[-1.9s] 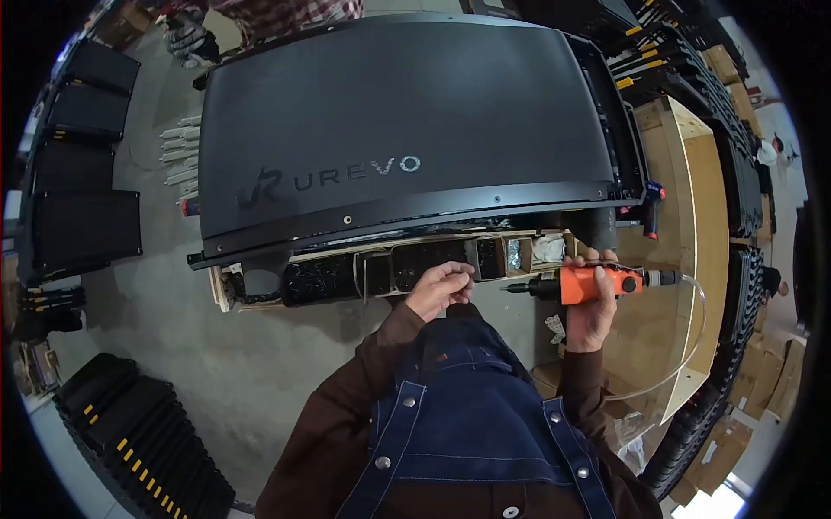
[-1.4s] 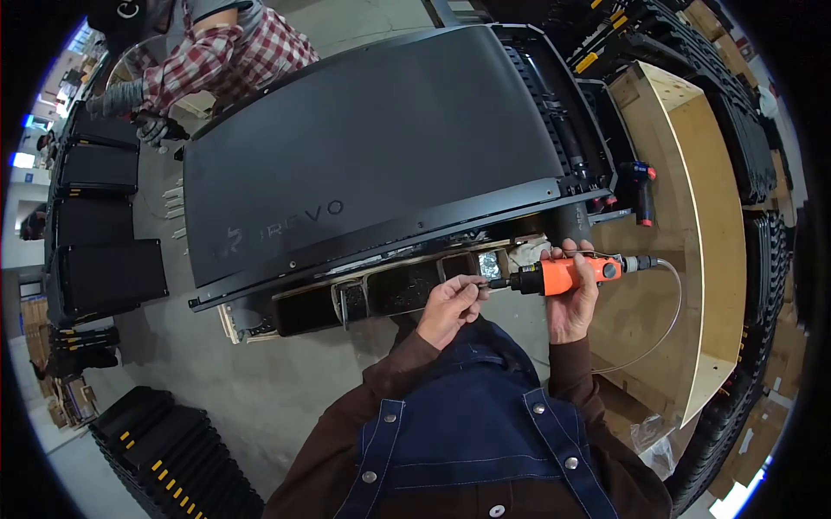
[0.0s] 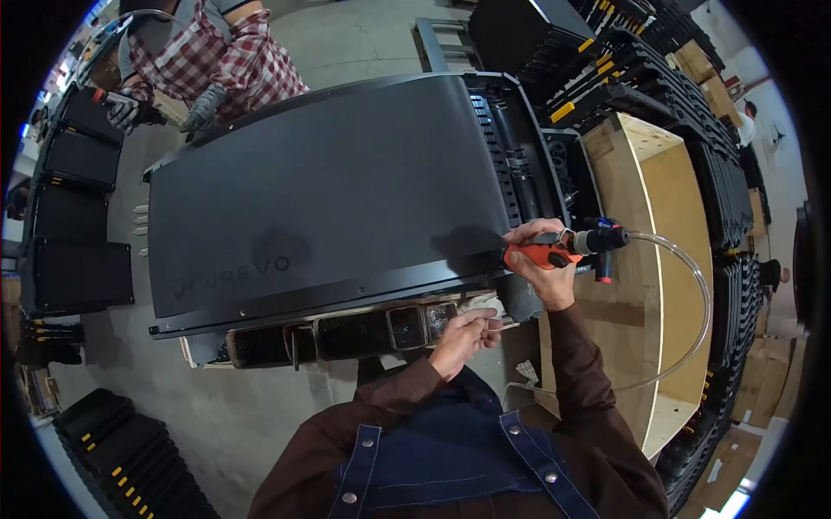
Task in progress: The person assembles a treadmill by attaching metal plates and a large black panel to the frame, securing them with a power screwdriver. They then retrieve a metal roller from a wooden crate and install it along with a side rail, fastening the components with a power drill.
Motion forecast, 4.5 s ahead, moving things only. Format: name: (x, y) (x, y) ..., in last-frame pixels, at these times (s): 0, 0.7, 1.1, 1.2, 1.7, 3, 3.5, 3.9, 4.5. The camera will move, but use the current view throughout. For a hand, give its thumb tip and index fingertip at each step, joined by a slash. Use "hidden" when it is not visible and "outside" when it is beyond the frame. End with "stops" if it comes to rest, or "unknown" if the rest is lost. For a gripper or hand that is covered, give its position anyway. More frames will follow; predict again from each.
orange pneumatic screwdriver: (548, 252) (577, 250) (531, 300) (522, 302) (441, 318) (184, 343) (185, 328) stops
left hand: (483, 318)/(494, 315) (448, 321)/(459, 319) (413, 325)/(423, 322) (410, 329)/(418, 323) (348, 345)/(353, 336) (235, 331)/(242, 339) (231, 314)/(237, 326) (252, 331)/(259, 332) (261, 357)/(277, 359)
right hand: (512, 254)/(526, 234) (550, 245)/(563, 223) (546, 289)/(545, 264) (535, 290)/(534, 266) (449, 299)/(451, 281) (181, 348)/(180, 315) (179, 328)/(181, 297) (184, 330)/(182, 304) (187, 333)/(179, 313)

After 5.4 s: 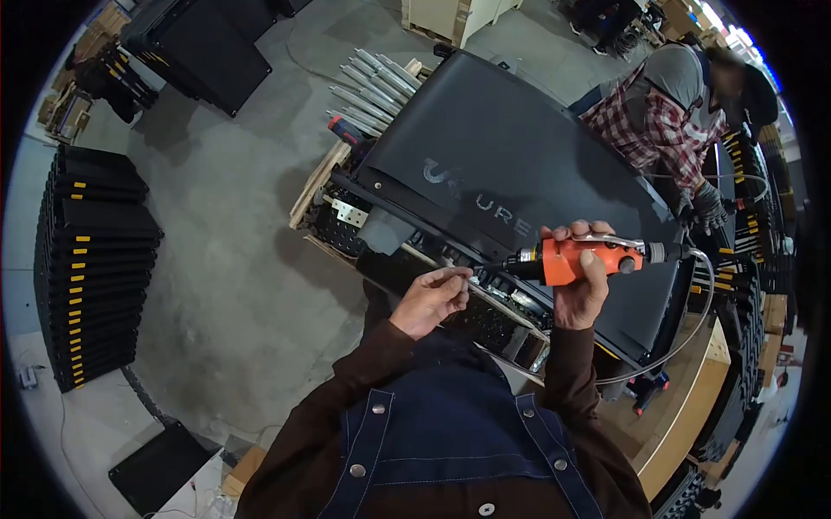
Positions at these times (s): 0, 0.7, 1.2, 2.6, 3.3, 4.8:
orange pneumatic screwdriver: (576, 259) (482, 219) (378, 141) (417, 148) (597, 425) hidden
left hand: (455, 278)/(468, 273) (396, 213)/(399, 211) (371, 183)/(385, 182) (418, 215)/(426, 229) (461, 291)/(467, 295) (662, 453)/(666, 452)
right hand: (585, 254)/(593, 223) (493, 200)/(497, 195) (356, 140)/(387, 119) (400, 139)/(422, 126) (586, 425)/(594, 420) (621, 449)/(617, 452)

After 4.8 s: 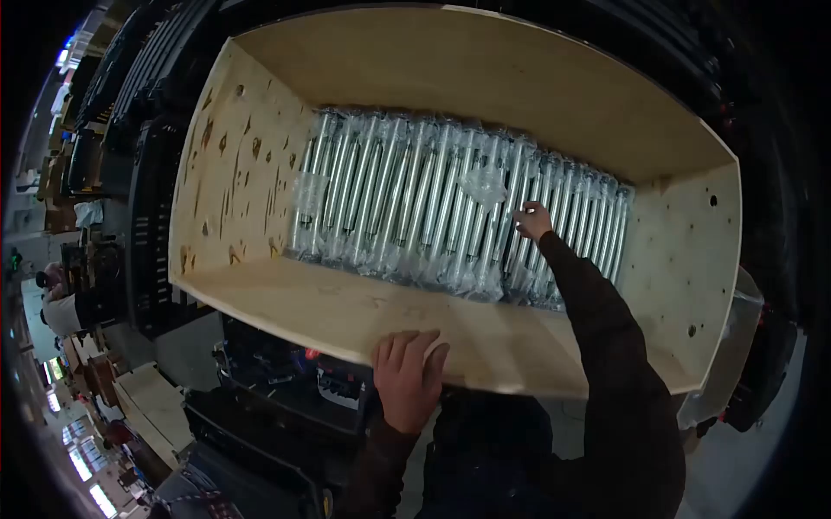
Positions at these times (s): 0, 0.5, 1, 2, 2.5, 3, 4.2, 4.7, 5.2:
metal roller with black pulley: hidden hidden (510, 200) (579, 422) (532, 496) outside (329, 511) outside outside
clear plastic wrap: (484, 184) (510, 178) (510, 175) (697, 372) (731, 400) hidden hidden hidden hidden
small black drive belt: hidden hidden hidden hidden hidden hidden (239, 361) (230, 379) (334, 514)
left hand: (439, 350)/(436, 338) (435, 319)/(425, 301) (430, 300)/(415, 278) (516, 462)/(510, 429) outside/(498, 507) outside outside/(333, 502) outside/(350, 515) outside/(358, 516)
right hand: (509, 212)/(519, 202) (508, 187)/(520, 188) (505, 175)/(511, 180) (690, 356)/(683, 332) (734, 374)/(739, 388) outside (233, 353)/(231, 351) (225, 374)/(230, 369) (323, 513)/(328, 508)

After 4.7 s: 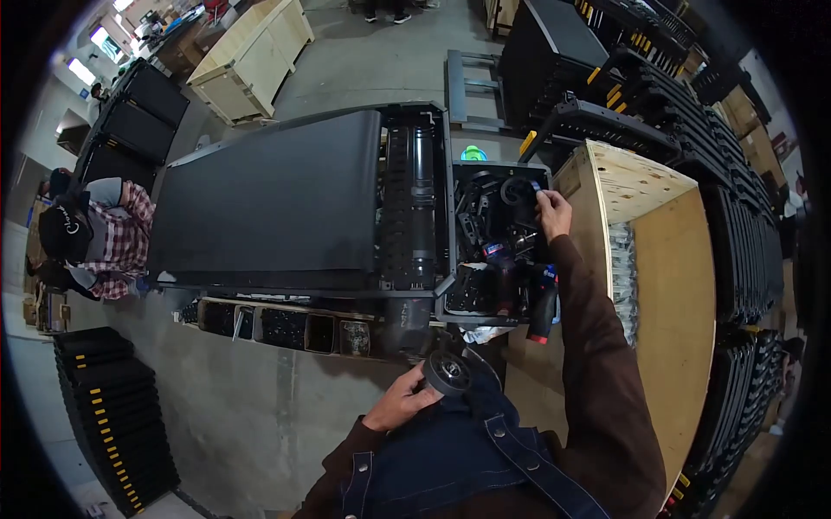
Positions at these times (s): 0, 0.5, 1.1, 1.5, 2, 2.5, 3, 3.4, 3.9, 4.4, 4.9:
metal roller with black pulley: (443, 376) (423, 375) (411, 339) (399, 284) (338, 111) (341, 99) (334, 104) (343, 103) (380, 103) (381, 104) (379, 286)
small black drive belt: (522, 195) (439, 341) (406, 324) (411, 255) (435, 85) (383, 63) (343, 102) (349, 101) (390, 102) (392, 102) hidden
left hand: (444, 391)/(449, 361) (411, 394)/(419, 365) (416, 344)/(405, 309) (394, 257)/(390, 242) (389, 91)/(383, 89) (340, 100)/(339, 93) (341, 290)/(343, 292) (350, 286)/(346, 289) (374, 275)/(370, 280) (382, 281)/(373, 278) (389, 272)/(378, 267)
right hand: (537, 195)/(535, 198) (460, 332)/(457, 334) (410, 336)/(414, 329) (421, 271)/(436, 251) (419, 79)/(425, 92) (371, 62)/(382, 78) (319, 90)/(334, 106) (342, 89)/(363, 103) (396, 94)/(408, 106) (395, 92)/(408, 104) (469, 269)/(472, 274)

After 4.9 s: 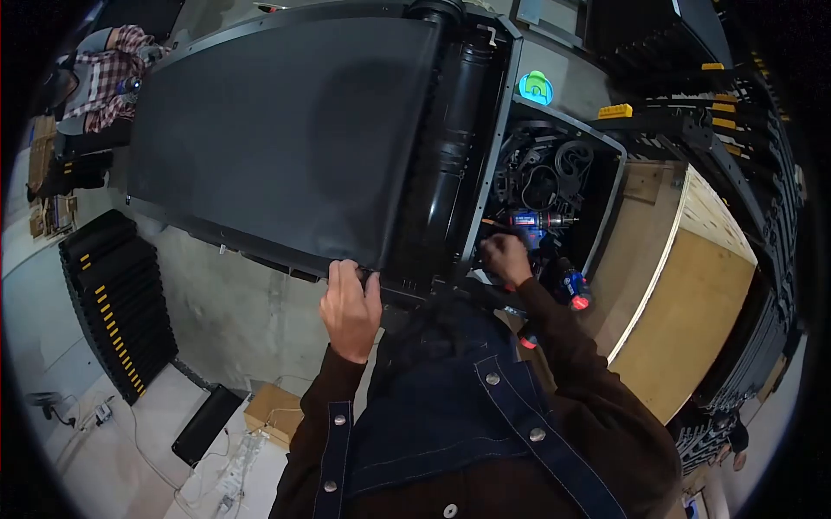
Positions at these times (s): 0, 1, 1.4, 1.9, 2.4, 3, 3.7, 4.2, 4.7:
black bolt: hidden hidden (461, 333) (336, 332) (339, 341) (353, 341) (358, 333) (387, 305) (390, 280)
left hand: (375, 274)/(361, 271) (357, 276)/(356, 275) (356, 279)/(352, 274) (334, 325)/(339, 319) (333, 352)/(336, 334) (344, 339)/(353, 332) (353, 337)/(358, 327) (360, 306)/(380, 297) (365, 277)/(380, 277)
right hand: (484, 243)/(486, 249) (487, 274)/(492, 263) (474, 338)/(472, 328) (342, 339)/(346, 336) (345, 339)/(352, 337) (360, 345)/(359, 340) (365, 339)/(365, 337) (395, 316)/(398, 312) (393, 295)/(397, 294)

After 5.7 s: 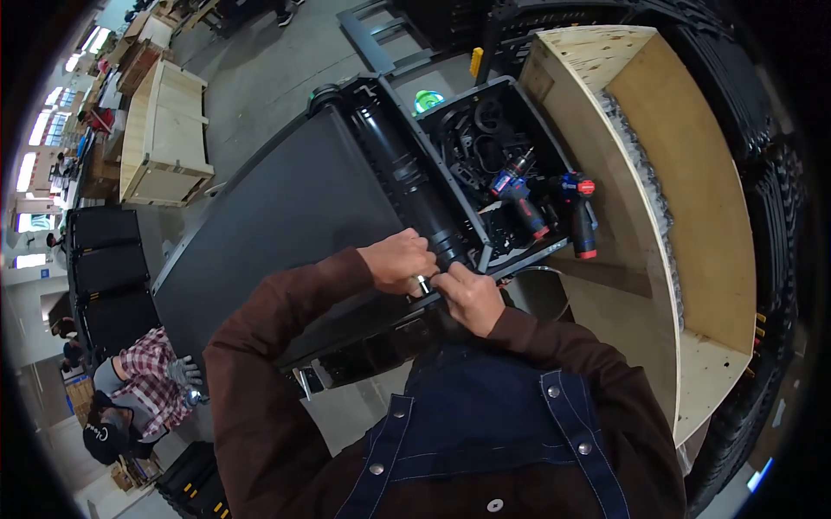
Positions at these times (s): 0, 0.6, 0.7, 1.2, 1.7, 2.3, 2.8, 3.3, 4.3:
metal roller with black pulley: (421, 283) (426, 282) (427, 281) (428, 280) (433, 280) (435, 279) (436, 276) (437, 280) (453, 247)
blue cordless drill with long bit: (579, 202) (579, 198) (599, 210) (566, 278) (560, 252) (548, 235) (557, 228) (578, 204) (546, 203)
left hand: (416, 294)/(424, 282) (416, 296)/(429, 284) (416, 294)/(430, 282) (417, 295)/(432, 282) (416, 296)/(425, 283) (417, 295)/(430, 281) (418, 293)/(433, 280) (426, 285)/(443, 276) (392, 354)/(387, 350)
right hand: (449, 287)/(443, 283) (572, 212)/(580, 205) (588, 226)/(595, 218) (563, 299)/(557, 276) (562, 278)/(556, 268) (554, 265)/(548, 256) (561, 255)/(556, 243) (573, 216)/(580, 207) (554, 215)/(555, 181)

